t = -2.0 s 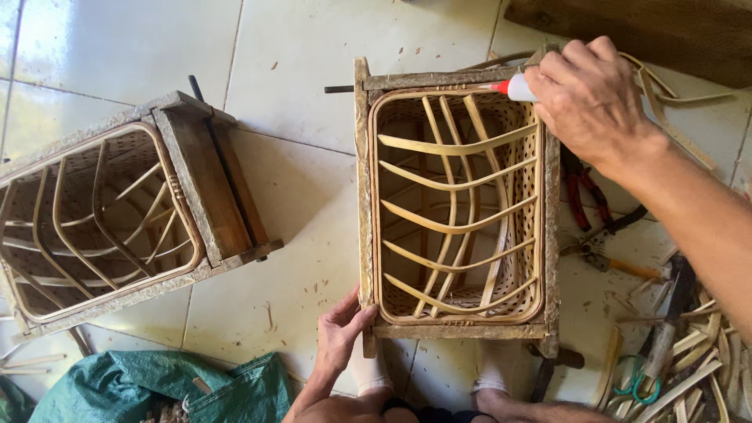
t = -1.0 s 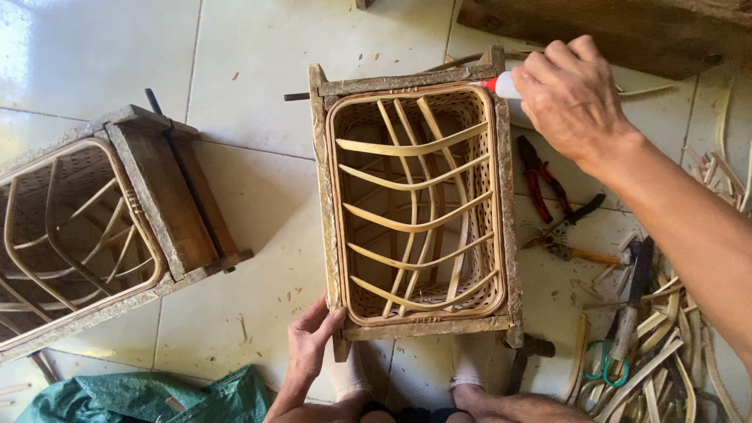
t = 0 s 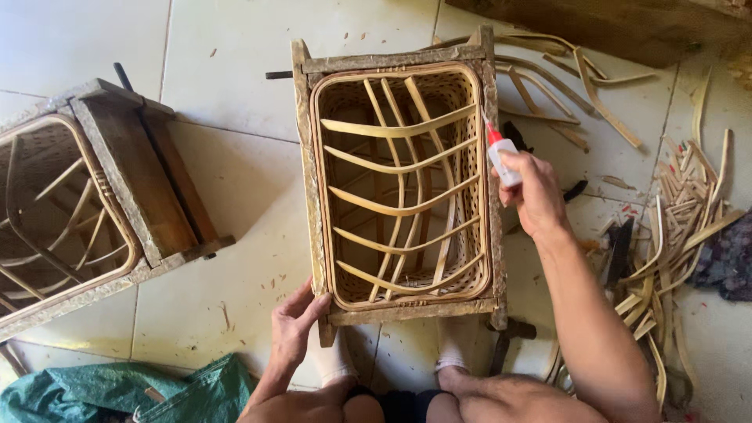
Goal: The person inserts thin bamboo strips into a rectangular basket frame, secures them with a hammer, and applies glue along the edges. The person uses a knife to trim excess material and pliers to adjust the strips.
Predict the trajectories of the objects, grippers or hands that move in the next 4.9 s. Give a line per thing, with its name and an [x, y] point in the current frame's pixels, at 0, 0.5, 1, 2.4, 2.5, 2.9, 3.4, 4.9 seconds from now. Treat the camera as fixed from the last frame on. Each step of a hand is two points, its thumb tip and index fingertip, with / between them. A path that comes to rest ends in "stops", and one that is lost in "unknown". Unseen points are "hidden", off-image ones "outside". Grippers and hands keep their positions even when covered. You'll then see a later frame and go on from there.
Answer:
white glue bottle with red nozzle: [504, 160] [504, 173] [513, 229] [505, 310] [509, 321] [507, 321] [490, 322] [399, 329]
left hand: [326, 298]/[319, 272] [324, 297]/[318, 270] [324, 299]/[318, 273] [352, 327]/[294, 275] [349, 324]/[292, 272] [352, 323]/[288, 266] [339, 307]/[304, 264] [327, 316]/[295, 269]
right hand: [512, 154]/[499, 163] [513, 166]/[499, 179] [518, 218]/[501, 223] [511, 309]/[498, 307] [508, 328]/[501, 316] [510, 335]/[510, 305] [501, 340]/[494, 309] [405, 340]/[404, 314]

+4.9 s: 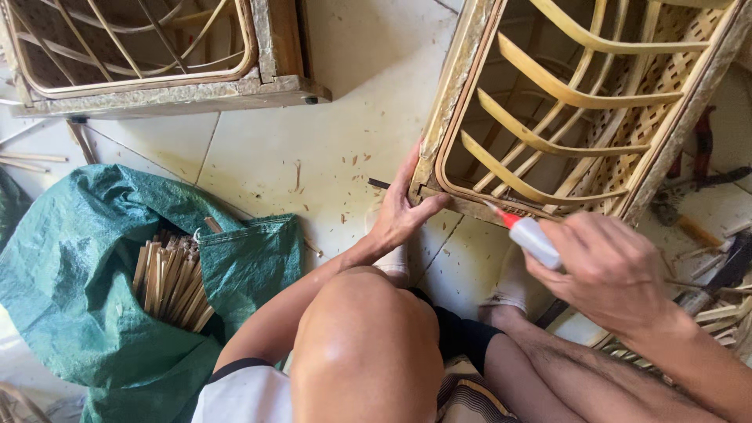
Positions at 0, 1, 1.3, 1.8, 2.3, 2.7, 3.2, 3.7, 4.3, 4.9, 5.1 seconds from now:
white glue bottle with red nozzle: [532, 240] [482, 108] [481, 110] [517, 20] outside outside outside outside outside outside outside
left hand: [446, 200]/[425, 139] [435, 176]/[419, 143] [439, 177]/[418, 142] [433, 173]/[419, 142] [432, 173]/[419, 141] [422, 140]/[423, 123] [442, 100]/[450, 86] [443, 99]/[454, 88] [442, 101]/[456, 87] [438, 101]/[452, 90] [444, 93]/[458, 85]
right hand: [531, 253]/[549, 226] [500, 100]/[486, 78] [498, 101]/[489, 79] [529, 2]/outside outside outside outside outside outside outside outside

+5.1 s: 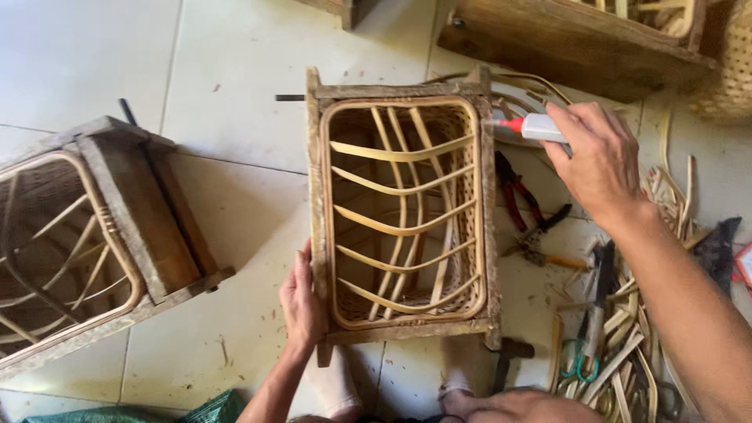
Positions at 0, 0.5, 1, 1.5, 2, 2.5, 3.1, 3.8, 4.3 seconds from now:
white glue bottle with red nozzle: [541, 127] [514, 122] [501, 92] [487, 71] [456, 89] [440, 91] [421, 92] [406, 91] [424, 75]
left hand: [300, 258]/[314, 239] [294, 251]/[307, 232] [292, 249]/[305, 230] [296, 254]/[305, 235] [297, 254]/[305, 235] [297, 254]/[303, 235] [298, 257]/[303, 239] [296, 258]/[302, 239] [331, 268]/[300, 236]
right hand: [544, 139]/[551, 111] [536, 113]/[521, 106] [517, 81]/[512, 75] [500, 79]/[501, 56] [473, 107]/[464, 75] [457, 100]/[450, 76] [440, 90]/[430, 75] [418, 86]/[415, 72] [444, 77]/[442, 66]

